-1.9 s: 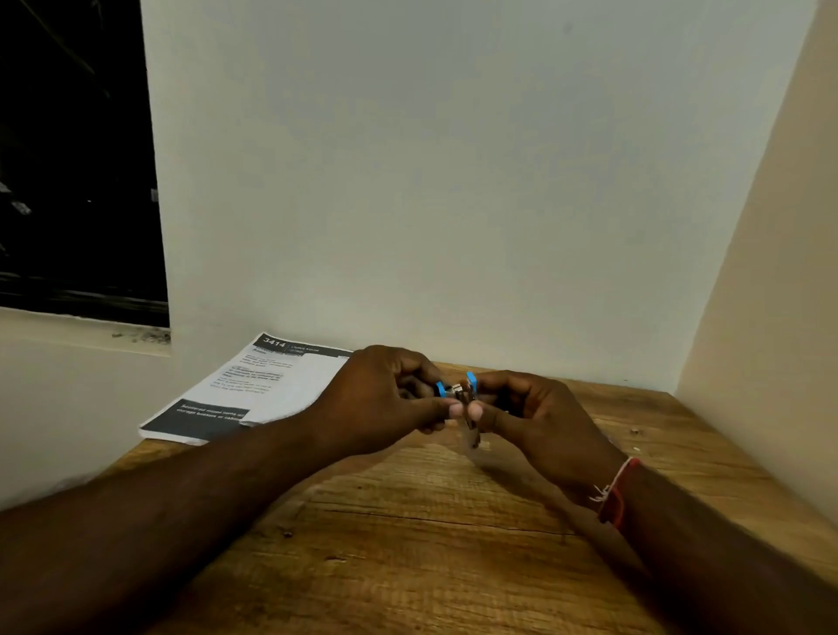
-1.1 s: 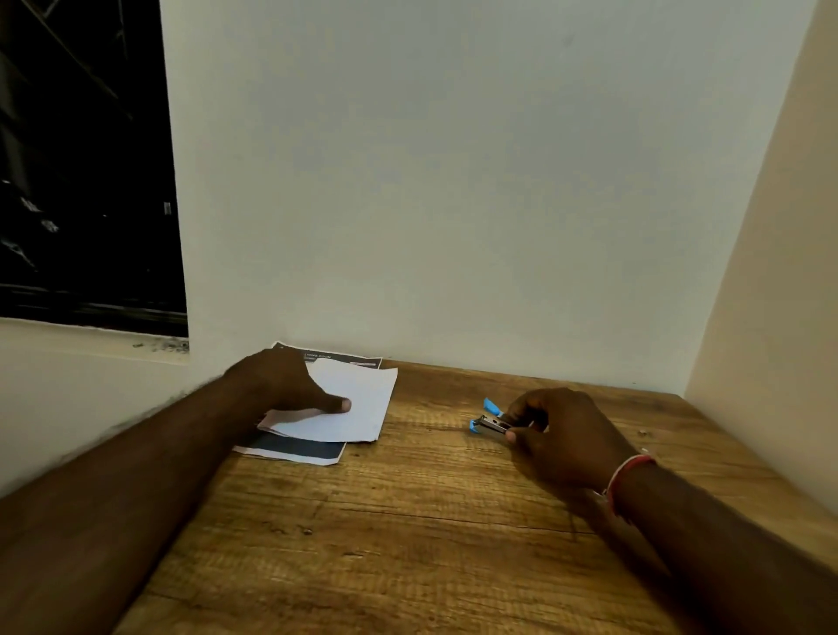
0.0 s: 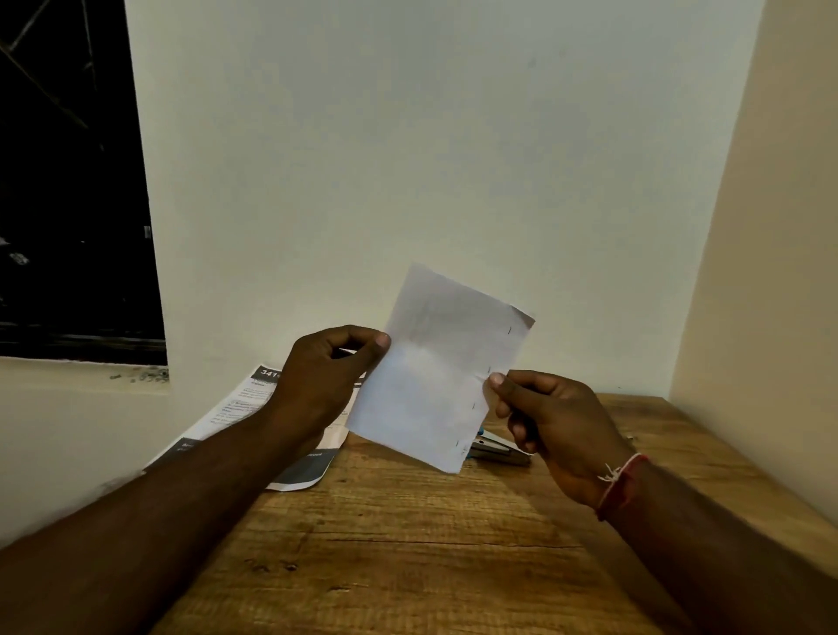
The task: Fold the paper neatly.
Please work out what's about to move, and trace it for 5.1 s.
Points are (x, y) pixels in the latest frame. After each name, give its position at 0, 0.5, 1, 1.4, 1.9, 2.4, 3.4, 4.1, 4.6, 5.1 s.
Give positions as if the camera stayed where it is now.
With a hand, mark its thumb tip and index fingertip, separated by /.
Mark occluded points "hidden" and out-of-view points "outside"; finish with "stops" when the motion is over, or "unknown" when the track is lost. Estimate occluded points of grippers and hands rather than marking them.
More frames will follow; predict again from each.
plain white paper sheet: (439, 369) (460, 361) (460, 355) (451, 333) (445, 377) (432, 429) (421, 452) (410, 462) (409, 441) (405, 424)
left hand: (378, 338)/(383, 341) (394, 348)/(399, 361) (392, 339)/(396, 355) (396, 328)/(404, 348) (420, 369)/(420, 364) (441, 376)/(419, 343) (454, 395)/(457, 379) (454, 397)/(457, 383) (452, 386)/(432, 357) (454, 393)/(432, 362)
right hand: (497, 380)/(489, 389) (507, 376)/(498, 384) (506, 374)/(496, 380) (504, 369)/(499, 377) (486, 379)/(513, 324) (468, 391)/(456, 383) (492, 383)/(464, 365) (485, 397)/(459, 376) (484, 387)/(466, 363) (471, 391)/(463, 386)

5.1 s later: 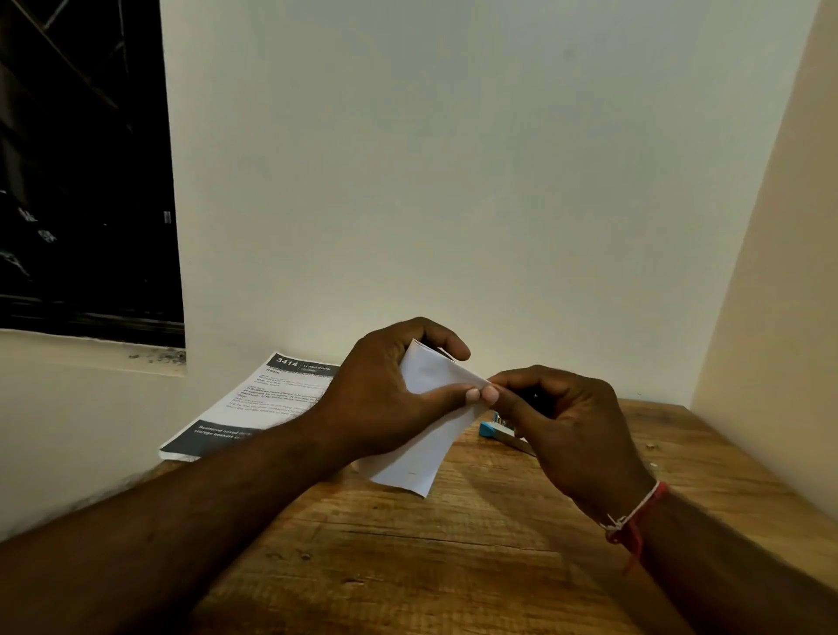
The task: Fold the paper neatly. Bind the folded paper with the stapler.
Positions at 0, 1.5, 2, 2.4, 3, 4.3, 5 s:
small blue and silver stapler: (505, 435) (505, 435) (505, 435) (508, 435) (509, 436) (481, 438) (515, 404)
plain white paper sheet: (429, 422) (476, 429) (495, 406) (481, 435) (435, 385) (444, 383) (452, 399)
left hand: (476, 392)/(455, 360) (468, 376)/(466, 373) (435, 390)/(429, 397) (464, 420)/(482, 369) (420, 374)/(427, 348) (438, 402)/(440, 336) (434, 416)/(455, 356)
right hand: (495, 391)/(486, 386) (514, 374)/(515, 375) (546, 351)/(546, 353) (520, 369)/(520, 372) (484, 441)/(504, 411) (470, 434)/(459, 436) (511, 405)/(494, 390)

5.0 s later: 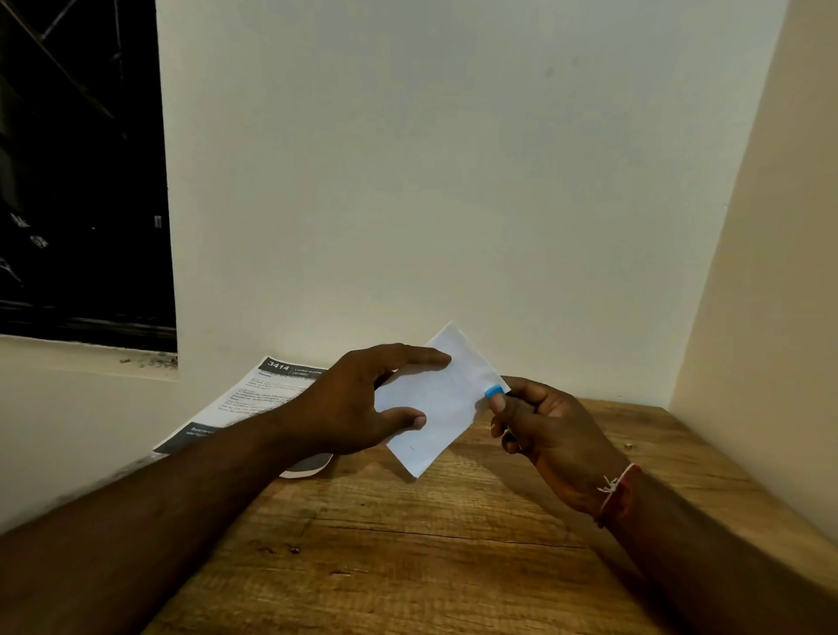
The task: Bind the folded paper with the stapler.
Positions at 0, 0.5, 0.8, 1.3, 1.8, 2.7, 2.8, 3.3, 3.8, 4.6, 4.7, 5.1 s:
small blue and silver stapler: (499, 401) (502, 400) (501, 399) (497, 446) (502, 457) stops
plain white paper sheet: (440, 399) (442, 400) (443, 404) (425, 390) (441, 415) (466, 373) (464, 374) (458, 415) (465, 413) (462, 403) (456, 405) (463, 386)
left hand: (423, 416)/(443, 357) (426, 415)/(445, 357) (428, 404)/(430, 371) (412, 379)/(412, 361) (438, 398)/(433, 377) (445, 363)/(459, 363) (442, 365)/(458, 366) (452, 366)/(457, 376) (451, 367)/(459, 376) (426, 349)/(430, 365) (421, 348)/(424, 362) (440, 369)/(438, 368)
right hand: (497, 403)/(480, 390) (497, 397)/(488, 384) (496, 393)/(488, 388) (468, 459)/(479, 441) (476, 394)/(469, 393) (466, 395)/(470, 352) (465, 396)/(470, 354) (475, 379)/(469, 380) (476, 378)/(471, 379) (489, 376)/(491, 382) (484, 381)/(486, 388) (494, 378)/(494, 375)

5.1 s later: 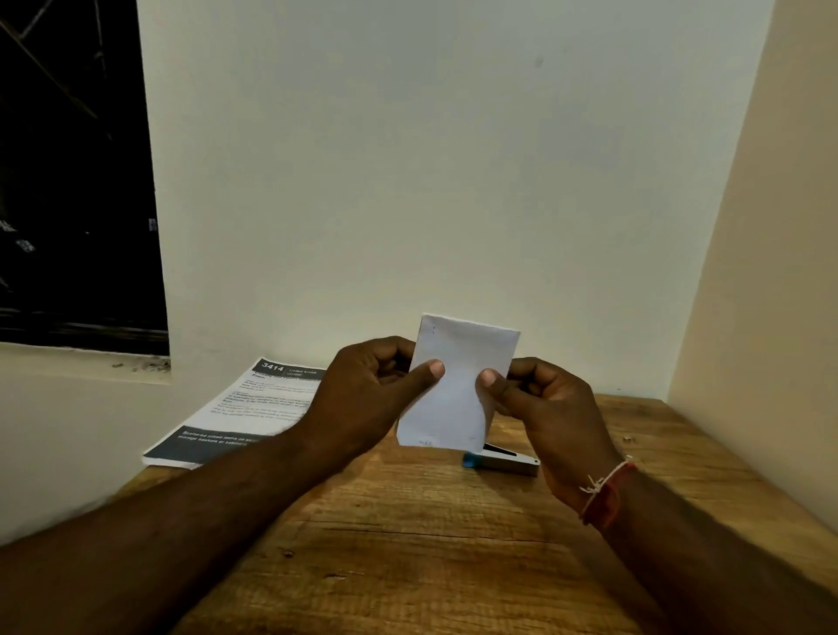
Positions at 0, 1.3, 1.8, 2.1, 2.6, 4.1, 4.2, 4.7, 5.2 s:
small blue and silver stapler: (500, 460) (500, 460) (487, 454) (472, 431) (479, 417) (484, 411) (475, 432) (479, 462) (479, 462)
plain white paper sheet: (457, 382) (450, 365) (435, 341) (446, 343) (460, 347) (449, 336) (440, 334) (453, 347) (457, 364)
left hand: (432, 365)/(431, 364) (409, 384)/(403, 384) (394, 366)/(390, 363) (406, 369)/(406, 364) (418, 376)/(417, 370) (415, 371)/(415, 363) (407, 368)/(406, 360) (414, 375)/(409, 358) (466, 416)/(449, 372)
right hand: (487, 373)/(488, 371) (490, 400)/(482, 388) (461, 473)/(473, 452) (456, 432)/(459, 429) (477, 395)/(463, 397) (472, 404)/(472, 394) (453, 448)/(461, 427) (461, 406)/(462, 403) (476, 383)/(458, 392)

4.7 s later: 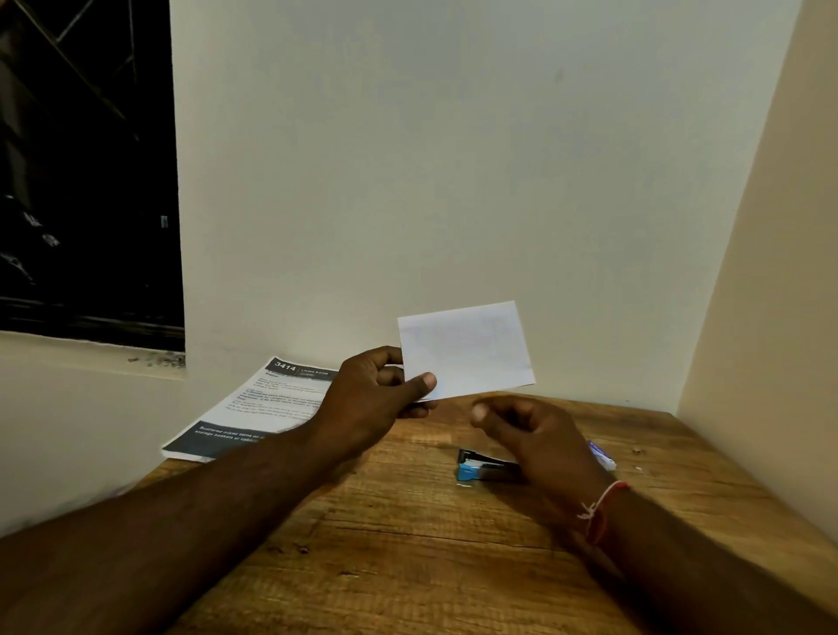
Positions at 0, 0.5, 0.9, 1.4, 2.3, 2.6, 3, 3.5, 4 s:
plain white paper sheet: (466, 351) (471, 368) (467, 381) (467, 390) (464, 413) (464, 414) (457, 420) (464, 423) (465, 416)
left hand: (427, 377)/(422, 361) (478, 420)/(462, 375) (479, 398)/(467, 372) (460, 377)/(461, 374) (460, 384)/(465, 387) (458, 381)/(463, 387) (456, 370)/(460, 375) (461, 377)/(465, 383) (463, 394)/(458, 404)
right hand: (473, 410)/(473, 407) (489, 388)/(471, 396) (483, 390)/(472, 366) (479, 396)/(472, 367) (482, 387)/(475, 393) (481, 387)/(475, 392) (471, 393)/(465, 403) (490, 379)/(477, 390) (480, 394)/(476, 406)

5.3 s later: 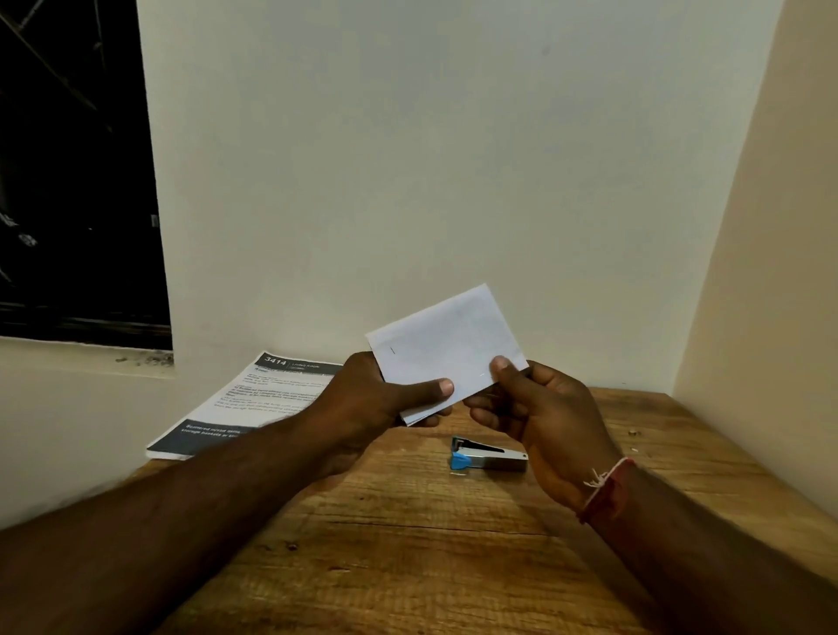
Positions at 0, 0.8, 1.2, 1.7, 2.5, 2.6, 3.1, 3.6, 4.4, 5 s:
small blue and silver stapler: (487, 456) (478, 450) (467, 416) (473, 420) (473, 413) (473, 413) (476, 415) (481, 422) (479, 461) (479, 461)
plain white paper sheet: (445, 354) (446, 338) (454, 343) (460, 336) (478, 345) (479, 345) (480, 349) (469, 344) (461, 344) (467, 352)
left hand: (447, 386)/(430, 352) (418, 370)/(411, 349) (425, 373)/(418, 353) (428, 369)/(421, 349) (442, 378)/(431, 356) (441, 379)/(433, 357) (444, 383)/(436, 360) (440, 380)/(432, 360) (436, 376)/(426, 348) (468, 399)/(452, 375)
right hand: (497, 361)/(486, 367) (442, 461)/(456, 438) (454, 408)/(455, 405) (466, 391)/(457, 390) (470, 398)/(461, 382) (471, 398)/(462, 380) (474, 390)/(462, 384) (469, 389)/(463, 395) (460, 405)/(458, 406) (478, 381)/(470, 393)

